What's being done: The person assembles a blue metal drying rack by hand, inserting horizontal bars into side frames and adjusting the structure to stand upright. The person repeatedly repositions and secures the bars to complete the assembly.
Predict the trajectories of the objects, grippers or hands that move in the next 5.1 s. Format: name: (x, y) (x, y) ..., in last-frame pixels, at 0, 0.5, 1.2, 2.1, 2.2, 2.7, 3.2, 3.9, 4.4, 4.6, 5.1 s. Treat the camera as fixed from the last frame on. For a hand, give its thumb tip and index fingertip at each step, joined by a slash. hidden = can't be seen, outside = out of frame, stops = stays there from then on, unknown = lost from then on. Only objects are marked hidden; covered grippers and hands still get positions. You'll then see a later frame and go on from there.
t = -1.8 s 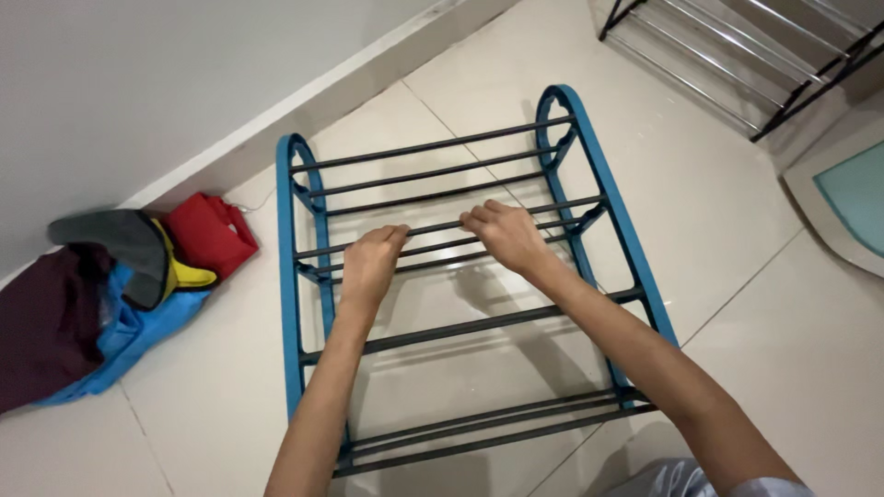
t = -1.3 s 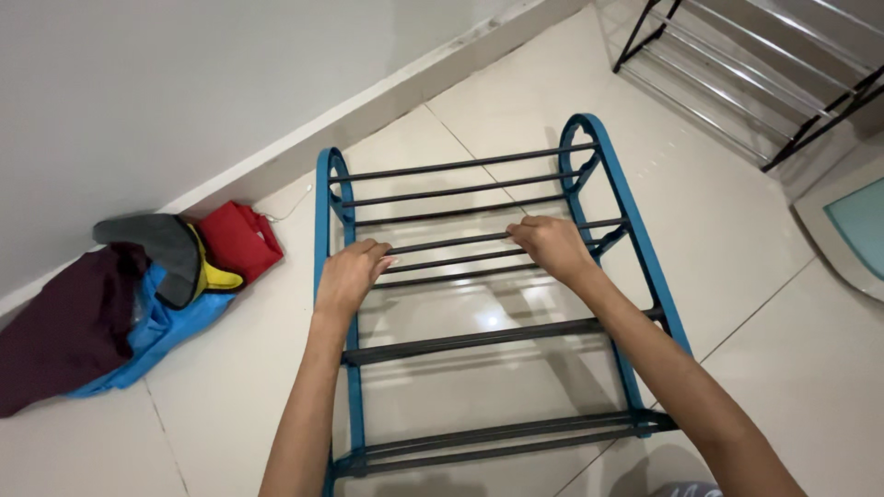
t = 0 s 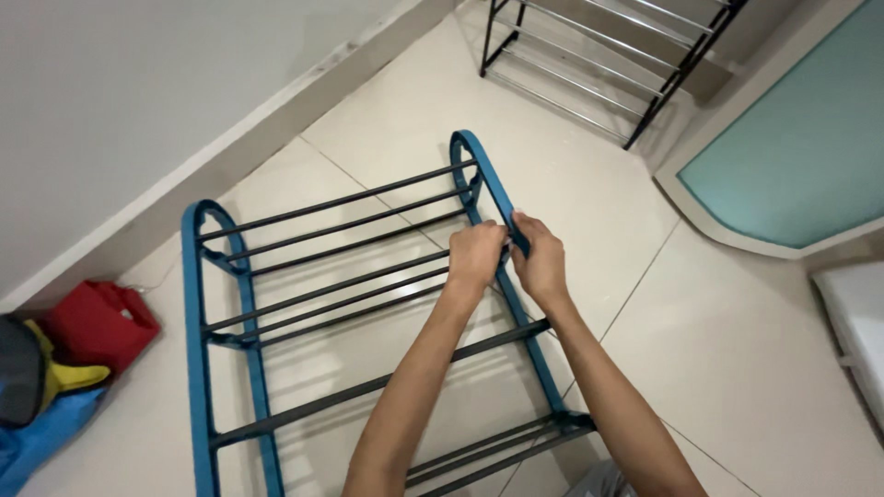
blue rack with black bars: (373, 338) (367, 335) (391, 325) (398, 353) (398, 367) (399, 368) stops
left hand: (502, 237)/(501, 239) (501, 242)/(501, 242) (318, 290)/(320, 284) (222, 330)/(200, 304) (215, 315)/(196, 290) (197, 304)/(184, 274) (205, 297)/(192, 272) (207, 300)/(192, 273) (205, 297)/(191, 273) (204, 299)/(189, 273) (212, 300)/(195, 274)
right hand: (519, 246)/(514, 212) (519, 242)/(513, 214) (399, 279)/(393, 257) (302, 336)/(298, 334) (307, 351)/(294, 348) (233, 288)/(219, 269) (233, 281)/(224, 278) (225, 284)/(219, 281) (231, 282)/(215, 277) (233, 282)/(226, 279) (362, 243)/(347, 238)

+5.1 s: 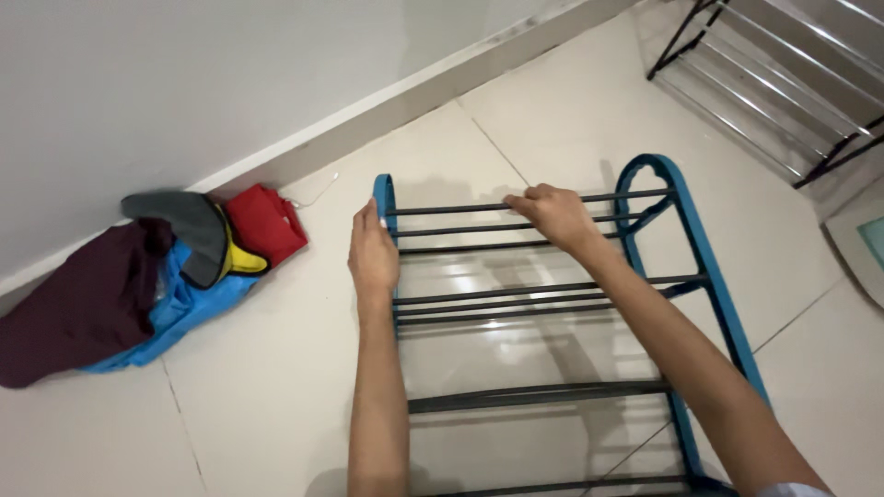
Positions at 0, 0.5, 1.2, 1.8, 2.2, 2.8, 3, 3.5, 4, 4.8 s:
blue rack with black bars: (539, 338) (526, 335) (500, 322) (505, 321) (510, 320) (534, 292) (537, 301) (528, 266) (534, 271) (525, 235)
left hand: (381, 225)/(372, 198) (425, 221)/(421, 194) (628, 186)/(634, 187) (637, 181)/(639, 182) (550, 192)/(539, 190) (434, 260)/(425, 235) (415, 260)/(425, 230) (430, 216)/(429, 194) (390, 316)/(414, 278) (373, 264)/(367, 224)
right hand: (523, 208)/(509, 200) (663, 214)/(677, 176) (661, 207)/(671, 172) (665, 207)/(669, 170) (668, 201)/(670, 169) (656, 246)/(670, 203) (657, 279)/(668, 229) (657, 244)/(670, 195) (551, 305)/(553, 295) (486, 264)/(489, 251)

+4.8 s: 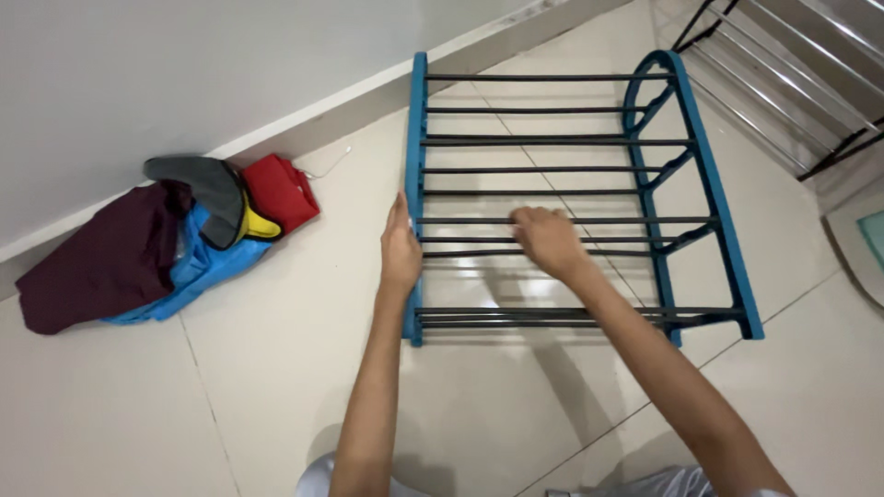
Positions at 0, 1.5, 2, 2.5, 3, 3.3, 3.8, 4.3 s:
blue rack with black bars: (552, 203) (555, 206) (544, 208) (563, 203) (573, 188) (558, 178) (573, 164) (570, 166)
left hand: (403, 227)/(398, 187) (523, 245)/(523, 223) (697, 230)/(699, 230) (603, 232)/(605, 215) (431, 236)/(426, 204) (431, 229)/(413, 197) (449, 202)/(431, 176) (440, 206)/(426, 179)
right hand: (512, 232)/(516, 220) (617, 237)/(616, 224) (719, 253)/(739, 216) (721, 242)/(736, 219) (550, 256)/(557, 234) (456, 290)/(440, 278) (463, 258)/(459, 250) (581, 272)/(593, 265)

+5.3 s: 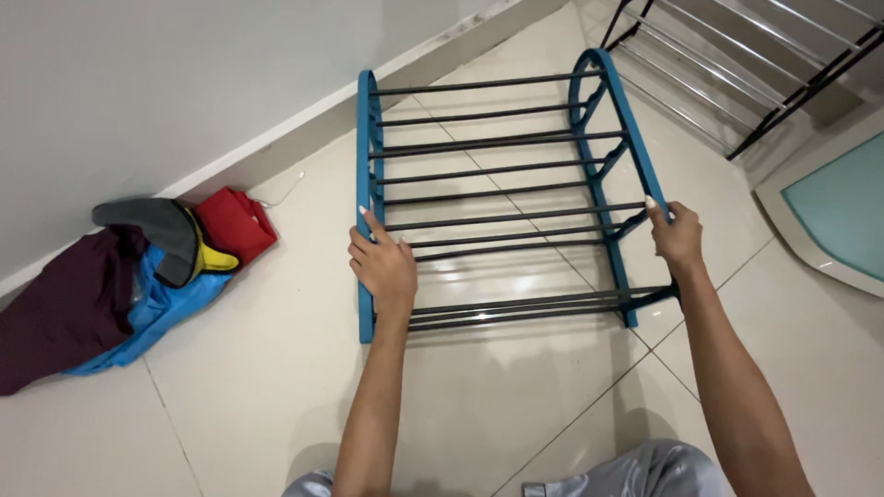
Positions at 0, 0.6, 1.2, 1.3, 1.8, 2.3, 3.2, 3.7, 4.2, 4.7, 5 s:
blue rack with black bars: (497, 197) (509, 134) (508, 124) (506, 125) (519, 157) (503, 165) (531, 208) (451, 203) (455, 236) (546, 245) (509, 233)
left hand: (401, 242)/(362, 215) (356, 216)/(324, 199) (341, 233)/(318, 225) (342, 237)/(317, 227) (316, 202)/(231, 171) (392, 136)/(390, 122) (507, 145)/(482, 73) (618, 148)/(595, 96) (654, 143)/(617, 129) (519, 96)/(507, 146) (488, 94)/(477, 71)
right hand: (650, 199)/(652, 215) (677, 185)/(679, 191) (661, 202)/(660, 210) (653, 206)/(652, 213) (769, 129)/(863, 84) (845, 62)/(869, 38) (759, 293)/(725, 247) (576, 244)/(569, 221) (844, 46)/(714, 89) (794, 127)/(708, 142) (661, 126)/(619, 157)

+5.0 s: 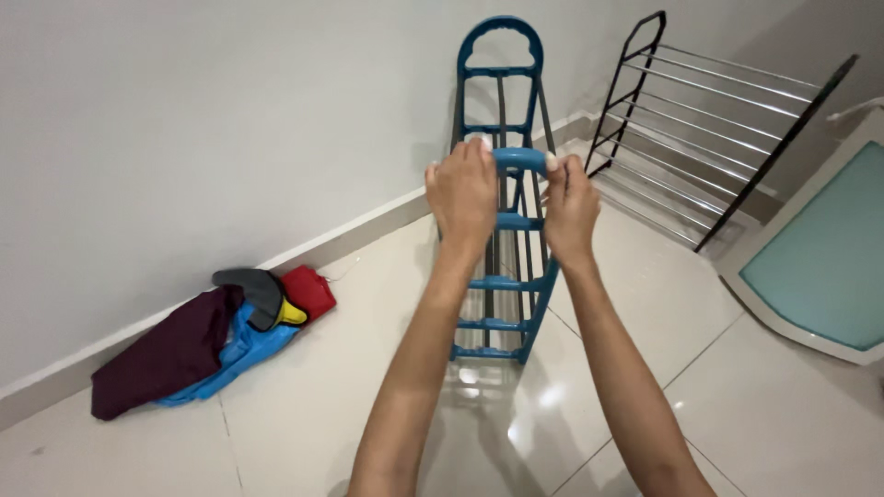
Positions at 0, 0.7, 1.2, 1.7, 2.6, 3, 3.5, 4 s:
blue rack with black bars: (500, 200) (498, 197) (509, 196) (502, 197) (499, 211) (506, 218) (513, 221) (513, 214)
left hand: (489, 146)/(487, 146) (503, 162)/(495, 165) (472, 153)/(461, 148) (475, 176)/(455, 162) (423, 178)/(415, 187) (438, 173)/(426, 195) (465, 187)/(443, 173) (410, 203)/(423, 160)
right hand: (553, 161)/(548, 183) (531, 176)/(531, 171) (521, 172)/(533, 184) (487, 181)/(501, 200) (578, 188)/(600, 188) (591, 194)/(622, 199) (601, 189)/(626, 158) (656, 204)/(666, 170)

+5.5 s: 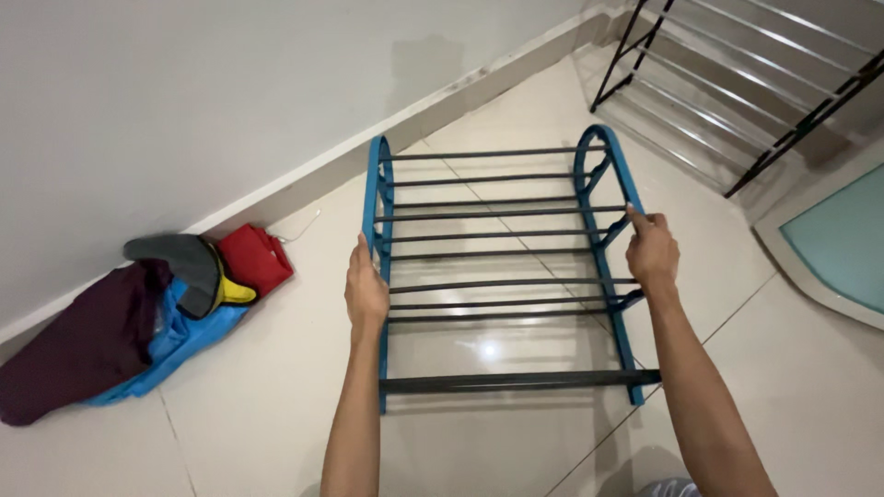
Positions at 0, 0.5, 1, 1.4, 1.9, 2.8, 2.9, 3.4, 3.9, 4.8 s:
blue rack with black bars: (500, 265) (495, 262) (504, 266) (506, 273) (508, 282) (516, 283) (515, 283) (515, 282) (517, 285) (506, 283)
left hand: (368, 273)/(357, 234) (366, 267)/(360, 240) (373, 224)/(365, 205) (375, 233)/(368, 217) (372, 237)/(372, 232) (376, 234)/(384, 233) (376, 233)/(383, 233) (375, 232)/(385, 231) (378, 235)/(385, 234) (393, 234)/(390, 220)
right hand: (638, 236)/(627, 208) (589, 239)/(602, 205) (451, 232)/(450, 212) (452, 238)/(452, 233) (425, 243)/(423, 238) (401, 246)/(398, 244) (402, 246)/(399, 245) (402, 246)/(398, 245) (403, 247)/(399, 245) (546, 244)/(541, 227)

